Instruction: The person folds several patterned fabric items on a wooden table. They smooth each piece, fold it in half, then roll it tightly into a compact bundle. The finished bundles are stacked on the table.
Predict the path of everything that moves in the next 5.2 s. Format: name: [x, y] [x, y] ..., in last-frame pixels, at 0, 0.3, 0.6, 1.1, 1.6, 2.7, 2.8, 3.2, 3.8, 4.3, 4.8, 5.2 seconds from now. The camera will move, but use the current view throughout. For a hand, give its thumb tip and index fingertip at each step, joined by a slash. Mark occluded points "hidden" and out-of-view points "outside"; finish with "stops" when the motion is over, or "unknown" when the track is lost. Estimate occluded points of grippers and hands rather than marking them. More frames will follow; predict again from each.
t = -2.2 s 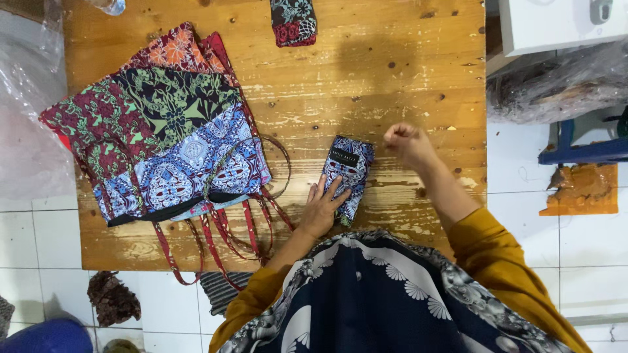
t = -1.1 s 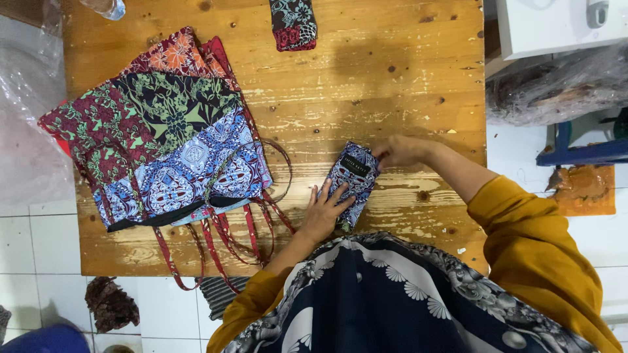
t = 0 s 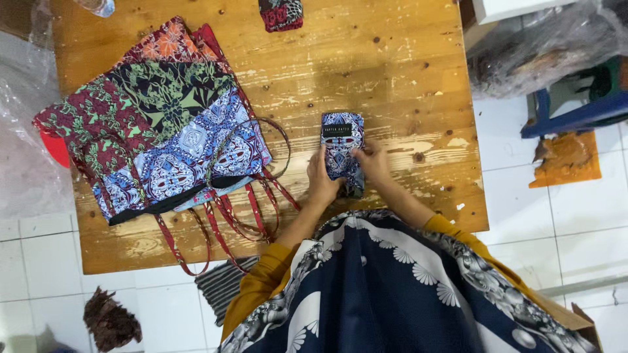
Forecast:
blue patterned folded fabric bundle: [342, 154] [343, 160] [343, 168] [341, 171] [343, 174] [339, 172] [339, 175] [338, 164] [329, 181] [342, 188] [346, 204] [346, 212]
left hand: [346, 181]/[322, 145] [345, 167]/[333, 153] [341, 171]/[346, 160] [344, 176]/[347, 162] [345, 179]/[322, 150] [359, 211]/[364, 188] [359, 207]/[362, 184] [344, 178]/[358, 162] [322, 156]/[318, 152] [315, 186]/[318, 173] [320, 208]/[319, 195] [321, 212]/[321, 204]
right hand: [354, 152]/[359, 145] [353, 157]/[355, 151] [350, 164]/[344, 152] [353, 153]/[353, 155] [354, 143]/[355, 136] [345, 132]/[353, 134] [347, 136]/[354, 138] [353, 196]/[360, 180] [360, 189]/[366, 182] [374, 191]/[374, 182] [380, 201]/[379, 193] [369, 220]/[361, 202]

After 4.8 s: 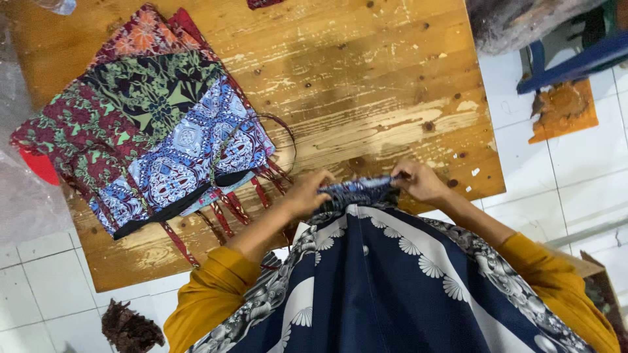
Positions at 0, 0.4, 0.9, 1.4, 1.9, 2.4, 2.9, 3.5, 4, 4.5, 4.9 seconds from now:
blue patterned folded fabric bundle: [357, 192] [358, 201] [355, 154] [354, 52] [335, 4] [313, 24] [308, 16] [312, 17] [315, 23] [340, 9] [331, 22]
dark floral folded fabric bundle: [264, 3] [264, 3] [264, 3] outside outside outside outside outside outside [271, 14] [278, 15]
left hand: [331, 199]/[329, 186] [332, 203]/[331, 195] [336, 117]/[337, 117] outside [287, 63]/[263, 37] [286, 79]/[287, 43] [323, 68]/[315, 44] [321, 71]/[314, 43] [326, 65]/[317, 42] [277, 62]/[250, 45] [289, 61]/[264, 40]
right hand: [393, 185]/[391, 177] [384, 207]/[373, 188] [378, 154]/[370, 143] [371, 64]/[363, 57] [354, 27]/[347, 17] [332, 41]/[324, 30] [332, 35]/outside [307, 32]/[306, 6] [322, 23]/[323, 11] [353, 6]/outside [337, 22]/[334, 13]

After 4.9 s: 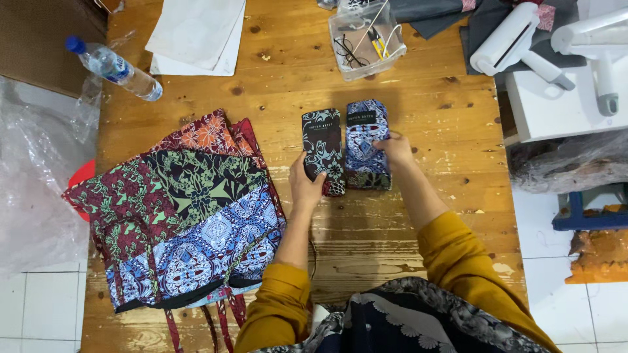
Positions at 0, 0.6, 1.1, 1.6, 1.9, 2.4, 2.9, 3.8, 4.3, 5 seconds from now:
blue patterned folded fabric bundle: [368, 144] [332, 118] [325, 102] [314, 100] [318, 107] stops
dark floral folded fabric bundle: [324, 152] [294, 119] [286, 114] [272, 109] [271, 112] [280, 122] stops
blue, green and maroon patchwork tote bag: [180, 225] [180, 225] [180, 225] [180, 225] [180, 225] [180, 225] [180, 225] [192, 231] [187, 222] [158, 351]
left hand: [324, 175]/[304, 154] [326, 160]/[318, 129] [308, 155]/[322, 136] [298, 152]/[317, 133] [299, 151]/[318, 129] [291, 229]/[288, 212] [217, 319]/[202, 311] [156, 292]/[142, 296] [162, 303]/[160, 297] outside/[91, 320]
right hand: [373, 144]/[372, 135] [341, 121]/[348, 112] [324, 129]/[338, 104] [303, 105]/[313, 79] [328, 137]/[331, 112] [343, 219]/[338, 200] [304, 267]/[298, 242] [288, 241]/[292, 221] [246, 184]/[236, 161] outside

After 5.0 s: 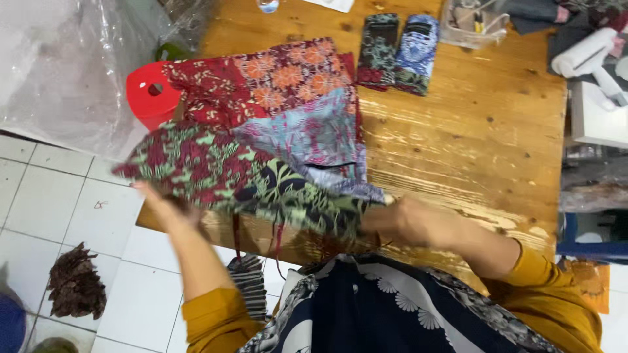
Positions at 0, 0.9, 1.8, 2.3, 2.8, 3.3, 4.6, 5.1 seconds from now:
blue, green and maroon patchwork tote bag: [257, 182] [526, 160] [485, 217] [469, 210] [463, 201] [510, 212] outside [461, 212]
left hand: [137, 184]/[161, 161] [349, 167]/[348, 154] [410, 239]/[412, 218] [415, 202]/[414, 183] [393, 136]/[378, 118] [479, 161]/[470, 141] [432, 334]/[483, 315] [367, 165]/[350, 148]
right hand: [395, 225]/[367, 225] outside [466, 246]/[471, 225] [435, 230]/[434, 207] [537, 173]/[551, 170] [572, 186]/[583, 160] outside [512, 213]/[520, 195]

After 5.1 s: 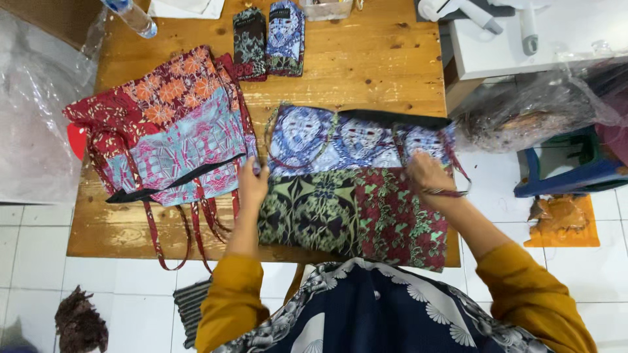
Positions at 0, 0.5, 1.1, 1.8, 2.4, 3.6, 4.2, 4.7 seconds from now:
blue, green and maroon patchwork tote bag: [356, 185] [365, 175] [361, 178] [359, 167] [358, 173] [359, 169] [357, 172] [353, 154]
left hand: [266, 162]/[249, 151] [297, 173]/[294, 164] [306, 158]/[304, 154] [279, 202]/[261, 186] [301, 173]/[294, 158] [268, 217]/[270, 212] [257, 170]/[258, 173] [272, 154]/[267, 149]
right hand: [416, 176]/[414, 157] [421, 157]/[411, 138] [421, 198]/[423, 194] [433, 185]/[450, 168] [406, 170]/[413, 150] [439, 251]/[437, 229] [455, 149]/[457, 145] [439, 129]/[439, 125]

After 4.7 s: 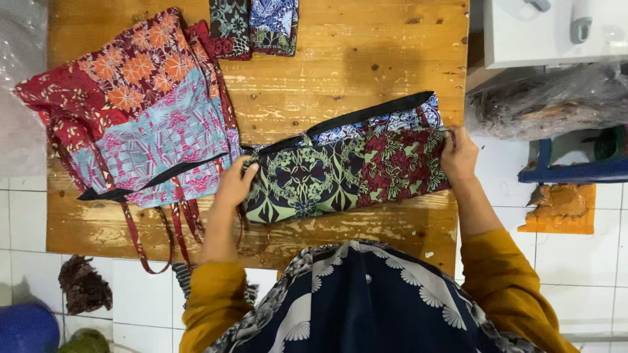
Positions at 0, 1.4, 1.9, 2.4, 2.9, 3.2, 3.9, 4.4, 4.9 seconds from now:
blue, green and maroon patchwork tote bag: [345, 164] [351, 155] [361, 161] [349, 161] [350, 161] [349, 159] stops
left hand: [253, 165]/[246, 157] [389, 108]/[382, 110] [319, 148]/[308, 131] [262, 184]/[257, 171] [252, 174]/[244, 176] [252, 168]/[249, 162] [285, 155]/[280, 127] [316, 145]/[314, 145] [308, 137]/[302, 134]
right hand: [447, 134]/[449, 130] [448, 140]/[463, 125] [406, 116]/[402, 95] [403, 109]/[405, 107] [407, 112]/[405, 110] [404, 109]/[402, 106] [402, 99]/[402, 97] [400, 100]/[397, 95] [411, 86]/[413, 75]

